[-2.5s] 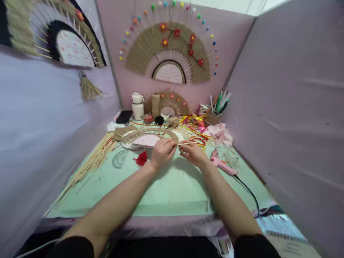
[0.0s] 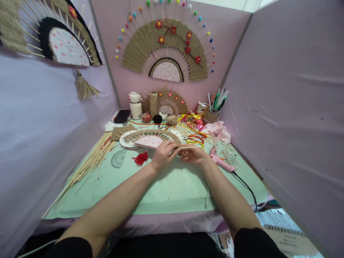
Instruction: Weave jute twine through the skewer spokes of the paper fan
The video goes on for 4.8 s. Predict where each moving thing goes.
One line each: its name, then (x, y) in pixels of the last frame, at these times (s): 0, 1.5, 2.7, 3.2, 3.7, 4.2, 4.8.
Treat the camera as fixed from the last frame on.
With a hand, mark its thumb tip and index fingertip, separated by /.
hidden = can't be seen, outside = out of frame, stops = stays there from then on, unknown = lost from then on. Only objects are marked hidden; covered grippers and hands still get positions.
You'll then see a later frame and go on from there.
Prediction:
semicircular paper fan with skewer spokes and woven jute: (154, 140) (157, 143) (158, 145) stops
pink hot glue gun: (219, 161) (219, 161) (217, 159) (225, 155) (221, 161) (220, 165) (220, 165)
left hand: (179, 149)/(180, 147) (176, 150)/(179, 155) (177, 158)/(179, 158) stops
right hand: (181, 148)/(181, 148) (180, 155)/(179, 154) (219, 162)/(223, 159) (225, 159)/(224, 154) (221, 165)/(222, 160) (190, 165)/(190, 165) (187, 161)/(188, 162)

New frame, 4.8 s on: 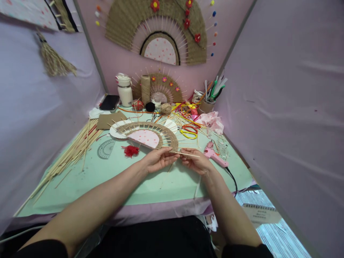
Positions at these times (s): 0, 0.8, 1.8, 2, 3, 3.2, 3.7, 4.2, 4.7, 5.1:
left hand: (171, 149)/(174, 149) (179, 151)/(175, 148) (179, 154)/(176, 151) (179, 156)/(176, 153) (180, 154)/(177, 151) (180, 154)/(177, 149) (180, 154)/(178, 149) stops
right hand: (180, 152)/(181, 153) (177, 155)/(178, 158) (175, 158)/(180, 161) (176, 162)/(179, 161) (178, 154)/(179, 155) (179, 153)/(179, 156) (178, 155)/(178, 160) (175, 157)/(176, 161) (177, 154)/(177, 154) (178, 155)/(179, 156)

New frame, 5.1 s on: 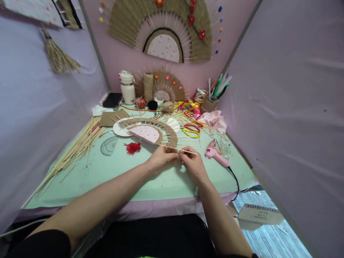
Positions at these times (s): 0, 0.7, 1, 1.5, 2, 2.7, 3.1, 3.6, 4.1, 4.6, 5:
left hand: (182, 155)/(176, 148) (182, 155)/(177, 150) (182, 154)/(178, 149) (180, 152)/(177, 147) (181, 153)/(178, 146) (179, 150)/(178, 145) (177, 152)/(176, 149) (179, 150)/(177, 147) (173, 154)/(174, 149) (174, 145)/(173, 146) (180, 153)/(176, 148)
right hand: (180, 153)/(180, 154) (179, 152)/(179, 154) (179, 150)/(180, 153) (179, 150)/(176, 148) (178, 150)/(177, 150) (179, 149)/(178, 151) (176, 150)/(177, 151) (178, 149)/(179, 151) (176, 152)/(177, 152) (174, 153)/(178, 153) (174, 156)/(180, 152)

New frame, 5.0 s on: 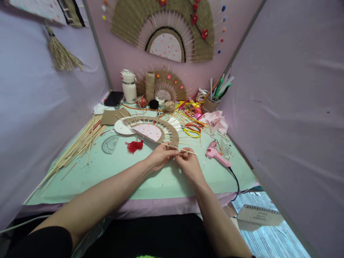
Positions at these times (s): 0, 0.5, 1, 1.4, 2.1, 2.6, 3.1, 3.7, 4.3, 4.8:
left hand: (181, 152)/(177, 147) (180, 151)/(176, 148) (182, 156)/(177, 145) (182, 153)/(177, 144) (168, 139)/(176, 144) (171, 147)/(178, 147) (172, 149)/(179, 148) stops
right hand: (175, 156)/(181, 151) (174, 161)/(174, 162) (175, 163)/(178, 167) (175, 160)/(178, 156) (170, 159)/(172, 161) (182, 149)/(181, 151) (183, 156)/(185, 162) (183, 150)/(179, 149) (184, 146)/(183, 149) (181, 150)/(180, 147)

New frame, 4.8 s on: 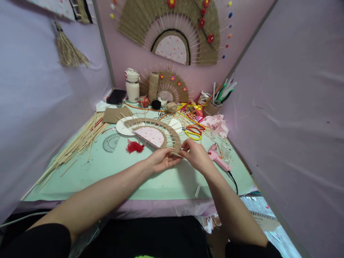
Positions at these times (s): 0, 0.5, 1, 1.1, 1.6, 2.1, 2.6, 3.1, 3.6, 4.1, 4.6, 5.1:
pink hot glue gun: (217, 158) (217, 158) (217, 158) (217, 158) (217, 158) (217, 158) (217, 158) (214, 154) (216, 155) (236, 156) (219, 163) (206, 167)
left hand: (175, 151)/(179, 148) (176, 152)/(180, 148) (175, 152)/(180, 147) (175, 151)/(180, 147) (178, 151)/(179, 149) (179, 152)/(179, 150) (179, 153)/(180, 152) (178, 151)/(179, 151) (169, 157)/(174, 158) (173, 157)/(172, 159) (174, 160)/(171, 161) (172, 157)/(171, 160)
right hand: (182, 152)/(182, 149) (185, 151)/(183, 144) (182, 147)/(183, 150) (182, 147)/(183, 151) (179, 149)/(181, 153) (182, 148)/(181, 153) (183, 152)/(178, 154) (215, 157)/(216, 150) (214, 159)/(214, 154) (230, 162)/(225, 157) (211, 170)/(204, 164) (202, 173)/(193, 173)

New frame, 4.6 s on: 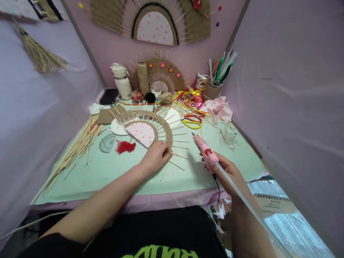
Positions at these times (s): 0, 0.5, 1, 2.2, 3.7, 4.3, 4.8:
pink hot glue gun: (206, 153) (194, 159) (185, 159) (185, 159) (186, 159) (190, 159) (231, 146)
right hand: (209, 160)/(202, 153) (199, 164)/(192, 164) (194, 163)/(191, 169) (194, 163)/(194, 171) (194, 163)/(192, 171) (197, 164)/(195, 171) (232, 149)/(234, 143)

